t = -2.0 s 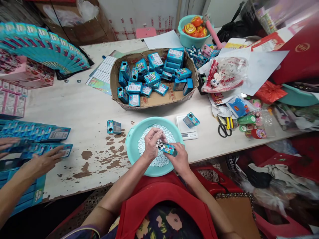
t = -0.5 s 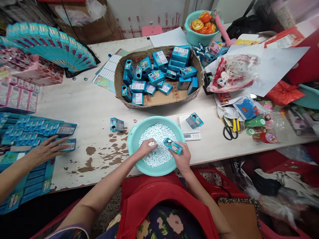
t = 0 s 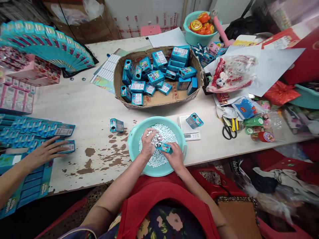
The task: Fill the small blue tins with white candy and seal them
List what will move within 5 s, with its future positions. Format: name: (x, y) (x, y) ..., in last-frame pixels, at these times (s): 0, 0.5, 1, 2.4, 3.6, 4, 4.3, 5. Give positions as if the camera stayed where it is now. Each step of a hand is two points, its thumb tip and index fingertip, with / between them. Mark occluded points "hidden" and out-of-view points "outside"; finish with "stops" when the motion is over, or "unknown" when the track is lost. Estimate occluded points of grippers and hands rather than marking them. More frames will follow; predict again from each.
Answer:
small blue tin: (165, 148) (168, 147) (168, 149) (183, 156) (201, 130) (194, 125) stops
small blue tin: (194, 121) (194, 121) (194, 121) (194, 121) (162, 111) (124, 125) (128, 124) (128, 125)
left hand: (156, 131)/(155, 132) (158, 128)/(158, 134) (156, 127)/(160, 137) (175, 129)/(173, 131) (159, 117)/(156, 115) (125, 128)/(120, 131) (127, 124)/(127, 129) (188, 124)/(189, 125)
right hand: (163, 150)/(164, 144) (166, 151)/(168, 144) (166, 151)/(168, 144) (181, 160)/(185, 152) (198, 131)/(204, 128) (197, 127)/(204, 122) (212, 142)/(215, 139) (208, 149)/(209, 148)

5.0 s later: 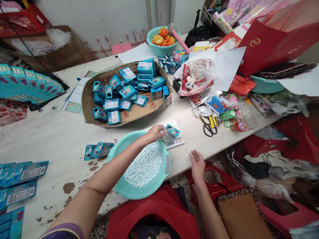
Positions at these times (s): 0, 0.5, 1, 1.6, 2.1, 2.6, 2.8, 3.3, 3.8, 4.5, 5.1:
small blue tin: (172, 131) (172, 131) (172, 131) (172, 131) (172, 131) (172, 131) (172, 131) (172, 131) (172, 131) (174, 131) (162, 155)
left hand: (165, 134)/(166, 134) (168, 128)/(171, 127) (168, 128)/(173, 128) (168, 127)/(171, 126) (145, 162)/(145, 161) (150, 153)/(149, 157) (161, 138)/(162, 139) (169, 127)/(171, 128) (162, 127)/(164, 128) (170, 133)/(170, 132) (140, 142)/(151, 141)
right hand: (191, 153)/(193, 151) (195, 155)/(196, 153) (194, 154)/(195, 152) (193, 155)/(194, 153) (192, 155)/(194, 153) (192, 154)/(193, 152) (191, 154)/(193, 152) (193, 156)/(195, 154) (194, 156)/(195, 154) (193, 155)/(195, 152) (168, 158)/(166, 150)

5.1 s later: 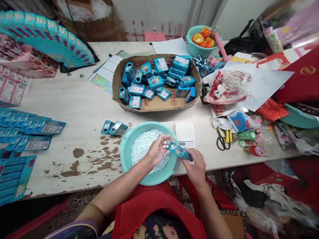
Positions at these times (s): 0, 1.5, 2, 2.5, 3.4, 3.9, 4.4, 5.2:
small blue tin: (179, 151) (99, 129) (78, 126) stops
small blue tin: (118, 129) (91, 129) (67, 121) stops
small blue tin: (107, 127) (83, 132) (57, 123) stops
small blue tin: (156, 82) (156, 82) (156, 82) (155, 86) (176, 158) (166, 159) (158, 160) (157, 162)
left hand: (162, 133)/(172, 135) (102, 134)/(85, 136) (98, 135)/(83, 137) (151, 144)/(150, 133) (164, 165)/(164, 161) (154, 148)/(155, 151) (155, 141)/(155, 140) (157, 142)/(155, 146)
right hand: (184, 156)/(184, 148) (109, 133)/(98, 123) (92, 112)/(90, 107) (153, 90)/(156, 82) (172, 159)/(177, 158) (163, 162)/(169, 156) (154, 161)/(159, 155) (154, 164)/(158, 157)

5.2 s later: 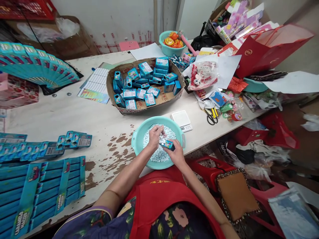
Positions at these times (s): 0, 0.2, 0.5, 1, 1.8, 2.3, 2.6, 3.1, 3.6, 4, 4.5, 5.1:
small blue tin: (167, 144) (168, 143) (166, 142) (167, 142) (179, 139) (176, 140) (167, 144) (165, 145) (167, 142) (167, 141) (171, 140) (183, 115)
left hand: (163, 127)/(162, 131) (163, 126)/(163, 130) (161, 125)/(162, 129) (165, 125)/(164, 128) (173, 139)/(173, 135) (160, 150)/(159, 150) (161, 132)/(159, 134) (159, 125)/(159, 129) (163, 124)/(162, 130) (163, 123)/(163, 130) (161, 124)/(160, 130) (151, 101)/(150, 96)
right hand: (165, 147)/(167, 141) (165, 147)/(167, 141) (163, 146)/(166, 140) (166, 144)/(167, 138) (177, 141)/(182, 138) (173, 141)/(178, 138) (165, 146)/(167, 141) (163, 146)/(165, 140) (164, 145)/(166, 139) (165, 143)/(167, 137) (169, 145)/(172, 138) (183, 115)/(186, 112)

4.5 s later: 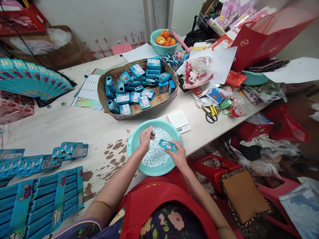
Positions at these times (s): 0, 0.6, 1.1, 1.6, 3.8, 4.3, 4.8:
small blue tin: (167, 145) (180, 116) stops
small blue tin: (145, 102) (144, 102) (141, 98) (169, 150) (170, 145) (162, 148) (163, 149)
left hand: (154, 129)/(154, 135) (144, 104)/(143, 99) (140, 100)/(137, 100) (153, 145)/(149, 139) (150, 137)/(153, 140) (154, 132)/(155, 133) (157, 132)/(157, 134)
right hand: (165, 150)/(168, 142) (178, 116)/(182, 112) (195, 137)/(198, 134) (168, 152)/(172, 147) (167, 146)/(172, 140) (159, 152)/(161, 144) (160, 151)/(161, 143)

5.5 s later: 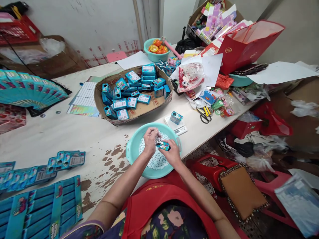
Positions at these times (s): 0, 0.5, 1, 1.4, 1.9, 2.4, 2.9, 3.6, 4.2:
small blue tin: (163, 145) (164, 147) (175, 147) (164, 148) (160, 149) (158, 149) (160, 147) (165, 145) (171, 148)
left hand: (159, 131)/(158, 132) (156, 131)/(158, 134) (169, 159)/(169, 155) (155, 141)/(154, 144) (151, 132)/(152, 136) (153, 130)/(154, 138) (153, 131)/(155, 135) (155, 135)/(156, 137) (154, 148)/(155, 150)
right hand: (160, 148)/(161, 141) (161, 150)/(162, 143) (172, 150)/(176, 143) (163, 151)/(164, 144) (157, 152)/(158, 144) (157, 151)/(156, 145) (157, 150)/(157, 143) (163, 149)/(165, 141) (170, 151)/(173, 144)

